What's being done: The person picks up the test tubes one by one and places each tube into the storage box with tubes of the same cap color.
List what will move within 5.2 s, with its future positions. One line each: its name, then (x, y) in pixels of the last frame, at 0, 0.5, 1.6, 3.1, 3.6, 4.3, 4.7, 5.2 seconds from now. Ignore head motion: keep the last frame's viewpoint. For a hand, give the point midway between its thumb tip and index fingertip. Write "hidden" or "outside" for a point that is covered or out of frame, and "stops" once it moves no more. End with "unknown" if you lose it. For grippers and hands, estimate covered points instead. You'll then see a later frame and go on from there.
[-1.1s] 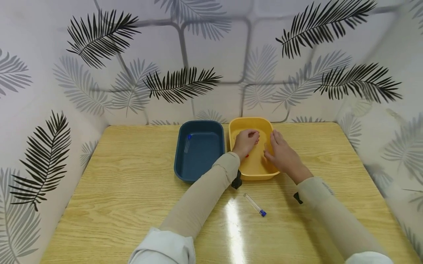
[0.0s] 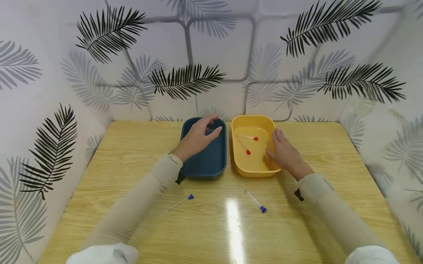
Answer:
left hand: (221, 122) (193, 141) unknown

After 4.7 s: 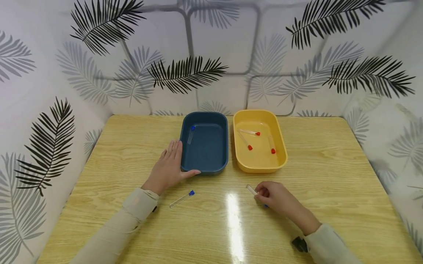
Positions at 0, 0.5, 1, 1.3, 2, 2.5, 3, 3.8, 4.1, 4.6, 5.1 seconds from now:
clear test tube with blue cap: (257, 196) (256, 194) (254, 192) (256, 178) (256, 144) (241, 122) (224, 110) (211, 118) (209, 121) (206, 125) (206, 127)
right hand: (253, 190) (253, 191) (254, 189) (253, 177) (250, 144) (236, 122) (222, 111) (210, 119) (209, 123) (207, 127) (207, 130)

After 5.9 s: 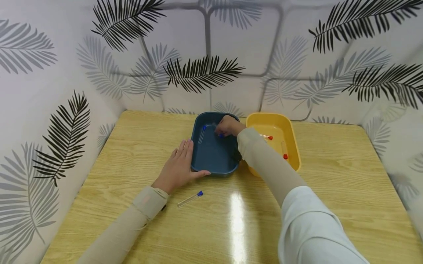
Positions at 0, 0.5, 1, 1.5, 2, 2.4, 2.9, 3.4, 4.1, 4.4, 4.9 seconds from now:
clear test tube with blue cap: (217, 129) (215, 134) (210, 137) stops
right hand: (216, 131) (217, 132) (216, 130) (215, 127) (220, 129) (221, 141) (225, 165) (214, 189) (197, 195) (193, 195) (193, 197)

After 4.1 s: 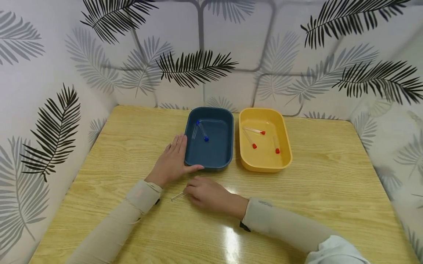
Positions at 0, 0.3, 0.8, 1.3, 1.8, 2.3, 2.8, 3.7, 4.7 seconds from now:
clear test tube with blue cap: (183, 194) (183, 194) (184, 198) (186, 200) (192, 203) (208, 188) (225, 165) (235, 127) (226, 118)
right hand: (191, 190) (187, 190) (187, 192) (192, 196) (197, 198) (207, 185) (224, 164) (234, 126) (225, 118)

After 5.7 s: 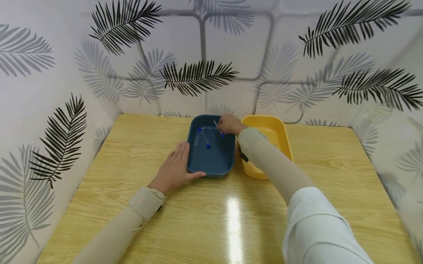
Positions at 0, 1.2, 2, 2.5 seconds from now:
clear test tube with blue cap: (219, 128) (218, 133) (213, 135) (212, 136)

